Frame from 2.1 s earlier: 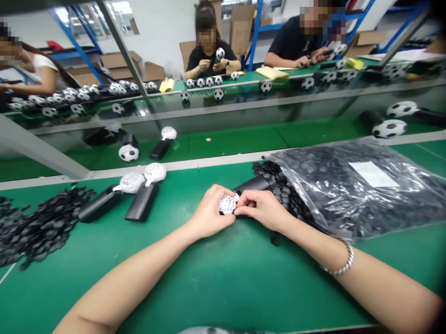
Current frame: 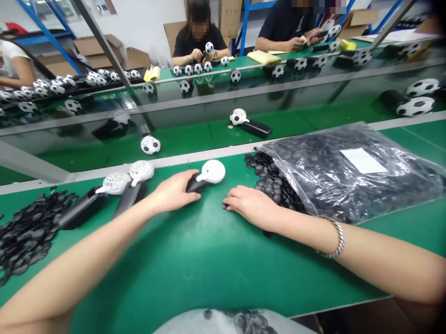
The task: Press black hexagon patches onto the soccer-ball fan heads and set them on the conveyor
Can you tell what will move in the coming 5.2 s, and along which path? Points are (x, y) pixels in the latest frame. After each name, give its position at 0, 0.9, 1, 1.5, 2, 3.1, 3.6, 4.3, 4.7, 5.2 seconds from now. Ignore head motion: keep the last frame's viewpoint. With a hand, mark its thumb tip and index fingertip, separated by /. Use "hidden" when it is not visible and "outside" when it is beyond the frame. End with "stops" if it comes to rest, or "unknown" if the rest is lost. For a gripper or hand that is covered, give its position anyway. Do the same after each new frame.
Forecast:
soccer-ball fan with black handle: (205, 177) (204, 196) (203, 195) (207, 206) (207, 208) (209, 202) (207, 199) (208, 198) (214, 195) (216, 196)
black hexagon patch: (225, 205) (216, 216) (215, 216) (228, 203) (219, 205) (216, 203) (208, 203) (206, 204) hidden hidden
black hexagon patch: hidden hidden hidden hidden hidden (256, 178) (229, 204) (223, 206) (215, 213) (210, 214)
left hand: (199, 192)/(200, 170) (207, 198)/(207, 170) (207, 199)/(208, 170) (211, 209)/(217, 180) (223, 211)/(219, 181) (209, 204)/(219, 182) (211, 208)/(225, 184) (226, 211)/(223, 187) (216, 216)/(228, 192) (217, 220)/(228, 200)
right hand: (228, 208)/(226, 208) (218, 221)/(214, 216) (217, 223)/(214, 219) (231, 206)/(227, 205) (226, 210)/(221, 209) (256, 179)/(257, 180) (232, 205)/(229, 206) (229, 194)/(228, 187) (255, 177)/(254, 176) (252, 173)/(254, 172)

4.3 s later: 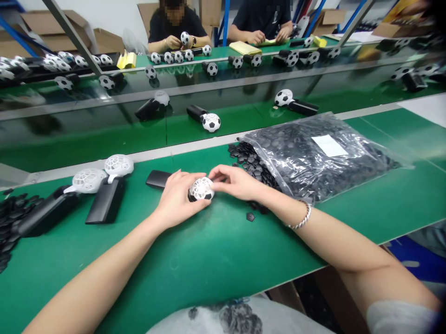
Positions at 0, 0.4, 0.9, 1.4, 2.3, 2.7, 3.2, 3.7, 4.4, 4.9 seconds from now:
soccer-ball fan with black handle: (187, 186) (193, 183) (195, 183) (196, 182) (195, 181) (195, 181) (195, 180) (196, 176) stops
black hexagon patch: (208, 197) (199, 204) (194, 205) (191, 205) (188, 202) hidden hidden hidden hidden hidden
black hexagon patch: hidden hidden (236, 162) (229, 163) (210, 194) (203, 200) (197, 199) (183, 194) hidden hidden
black hexagon patch: hidden hidden hidden hidden hidden hidden (215, 193) (211, 192) (204, 191) (198, 189)
left hand: (210, 201)/(207, 178) (201, 207)/(212, 182) (202, 211)/(212, 190) (198, 209)/(211, 184) (198, 209)/(210, 181) (206, 207)/(210, 184) (198, 202)/(205, 183) (191, 199)/(199, 180) (193, 200)/(200, 173) (201, 193)/(200, 176)
right hand: (213, 184)/(212, 178) (238, 166)/(238, 166) (235, 163)/(237, 163) (232, 165)/(227, 163) (214, 196)/(211, 197) (206, 200)/(210, 200) (216, 183)/(218, 182) (219, 189)/(215, 190) (204, 191)/(206, 190) (198, 190)/(201, 189)

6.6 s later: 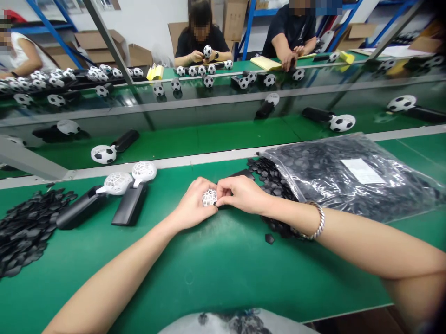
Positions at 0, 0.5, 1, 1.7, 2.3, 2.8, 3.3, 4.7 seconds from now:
soccer-ball fan with black handle: (220, 190) (220, 131) (221, 130) (248, 134) stops
soccer-ball fan with black handle: (268, 105) (293, 90) (283, 98) (216, 190) (212, 214) (209, 214) (210, 214) (216, 205)
black hexagon patch: hidden hidden hidden hidden (255, 183) (231, 201) (224, 211) (213, 209)
left hand: (216, 206)/(221, 194) (217, 148)/(212, 139) (226, 145)/(218, 128) (220, 171)/(214, 164) (217, 210)/(212, 179) (220, 213)/(220, 181) (225, 213)/(222, 184) (205, 203)/(227, 188)
right hand: (218, 204)/(221, 202) (270, 105)/(273, 101) (287, 85)/(286, 104) (259, 205)/(257, 202) (262, 189)/(256, 189) (235, 204)/(230, 203) (225, 210)/(224, 199) (241, 209)/(235, 206)

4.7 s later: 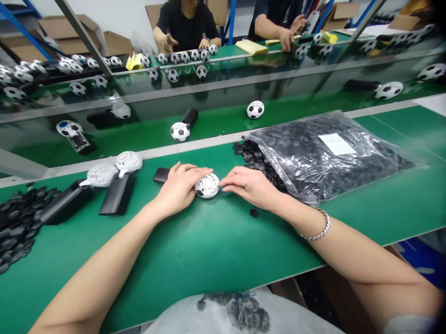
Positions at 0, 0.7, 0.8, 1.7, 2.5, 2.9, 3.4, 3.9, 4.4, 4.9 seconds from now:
soccer-ball fan with black handle: (193, 183) (191, 184) (192, 183) (203, 178) (202, 177) (202, 177) (203, 177) (199, 172) (203, 175) (205, 178)
black hexagon patch: (221, 186) (212, 193) (212, 193) (202, 199) (197, 198) hidden hidden hidden hidden hidden
black hexagon patch: hidden hidden hidden (240, 170) (218, 191) (212, 194) (211, 196) (203, 194) hidden hidden
black hexagon patch: hidden hidden hidden hidden hidden hidden hidden hidden (235, 155) (216, 176)
left hand: (191, 188)/(212, 172) (214, 197)/(211, 174) (214, 196)/(211, 175) (214, 206)/(219, 184) (211, 204)/(216, 181) (214, 199)/(218, 182) (216, 205)/(215, 185) (205, 199)/(207, 176) (199, 200)/(208, 175) (199, 198)/(205, 179)
right hand: (224, 189)/(219, 188) (216, 192)/(216, 194) (214, 192)/(217, 192) (245, 170)/(241, 172) (221, 193)/(218, 192) (213, 196)/(218, 194) (233, 155)/(235, 154) (235, 155)/(233, 157) (242, 160)/(237, 161) (223, 179)/(214, 177)

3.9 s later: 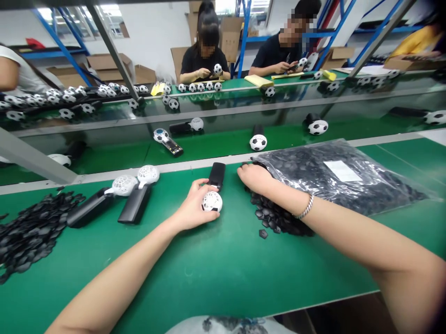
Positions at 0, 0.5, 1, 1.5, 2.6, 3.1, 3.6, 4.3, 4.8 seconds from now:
soccer-ball fan with black handle: (214, 188) (218, 191) (219, 194) (220, 194) (219, 195) (173, 127) (167, 138) (199, 139) (199, 139)
soccer-ball fan with black handle: (189, 126) (189, 126) (189, 126) (189, 126) (189, 126) (189, 126) (217, 109) (206, 196) (208, 200)
black hexagon patch: hidden (244, 174) (228, 193) (222, 202) (217, 207) hidden hidden hidden hidden
left hand: (216, 214)/(219, 192) (210, 215)/(220, 191) (210, 213)/(217, 195) (210, 213)/(218, 197) (218, 213)/(220, 202) (179, 141)/(175, 133) (198, 148)/(188, 126) (209, 203)/(211, 176) (212, 206)/(216, 182)
right hand: (245, 174)/(243, 176) (251, 179)/(246, 180) (234, 196)/(226, 194) (224, 207)/(223, 202) (217, 208)/(226, 208) (242, 123)/(243, 111) (247, 116)/(250, 111) (255, 183)/(252, 182) (250, 188)/(245, 189)

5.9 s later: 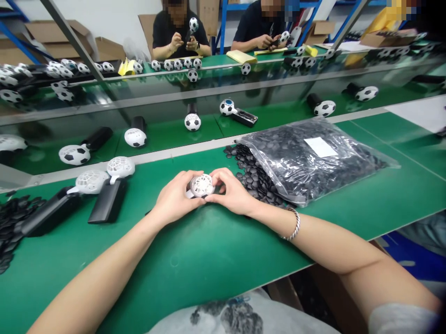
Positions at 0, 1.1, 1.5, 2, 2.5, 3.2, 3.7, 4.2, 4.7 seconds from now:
black hexagon patch: (206, 196) (201, 197) (196, 195) stops
black hexagon patch: hidden (239, 174) (223, 185) (210, 195) stops
left hand: (205, 199)/(203, 175) (191, 193)/(206, 174) (186, 192)/(207, 175) (213, 204)/(209, 175) (210, 198)/(209, 175) (210, 203)/(206, 175) (211, 203)/(206, 175) (210, 198)/(206, 176) (211, 199)/(206, 177)
right hand: (207, 199)/(214, 187) (240, 175)/(241, 175) (227, 184)/(224, 185) (215, 196)/(214, 197) (212, 193)/(214, 195) (217, 194)/(211, 194) (215, 196)/(214, 197) (210, 194)/(214, 193) (211, 196)/(215, 191)

